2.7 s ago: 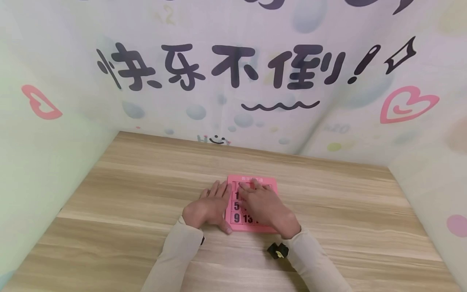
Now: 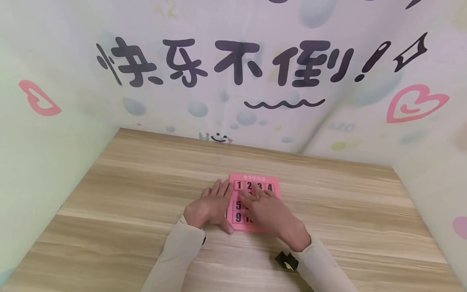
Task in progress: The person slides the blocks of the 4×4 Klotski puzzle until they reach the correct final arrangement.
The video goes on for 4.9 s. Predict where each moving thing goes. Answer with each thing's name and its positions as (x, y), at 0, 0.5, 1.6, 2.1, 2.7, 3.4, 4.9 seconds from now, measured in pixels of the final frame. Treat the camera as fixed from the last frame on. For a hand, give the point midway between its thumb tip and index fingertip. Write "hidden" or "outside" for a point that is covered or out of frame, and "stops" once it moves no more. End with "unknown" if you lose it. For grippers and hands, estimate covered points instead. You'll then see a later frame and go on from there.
pink number 5 tile: (238, 205) (239, 205) (239, 196) stops
pink number 9 tile: (238, 217) (238, 217) (238, 217) (238, 217) (238, 217) (239, 208) (239, 206)
right hand: (239, 203) (239, 216) (238, 207) (242, 224) (238, 230) (238, 220) (249, 232)

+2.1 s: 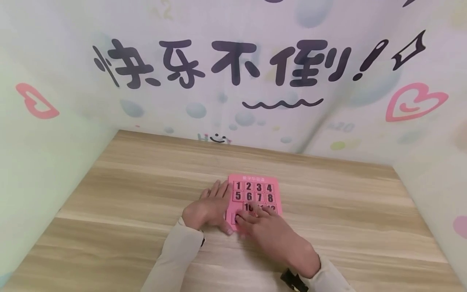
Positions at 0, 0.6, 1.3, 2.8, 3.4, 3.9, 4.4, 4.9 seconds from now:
pink number 9 tile: (237, 218) (237, 218) (238, 209) stops
pink number 13 tile: (248, 219) (248, 219) hidden (247, 219) (242, 219) (237, 218) stops
right hand: (241, 224) (237, 231) (237, 221) (248, 233) (244, 234) (238, 233) (259, 228) (254, 229)

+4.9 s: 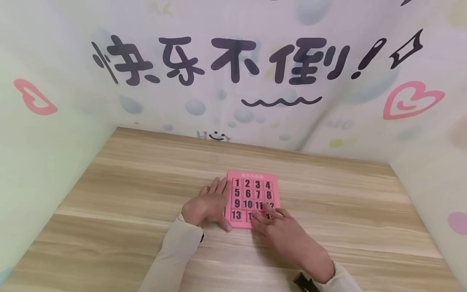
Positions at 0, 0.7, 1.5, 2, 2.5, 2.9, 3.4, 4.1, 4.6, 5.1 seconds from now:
pink number 15 tile: (269, 217) (270, 217) (270, 217) (268, 217) (263, 217) stops
right hand: (253, 226) (264, 221) (271, 228) (267, 228) (262, 227) stops

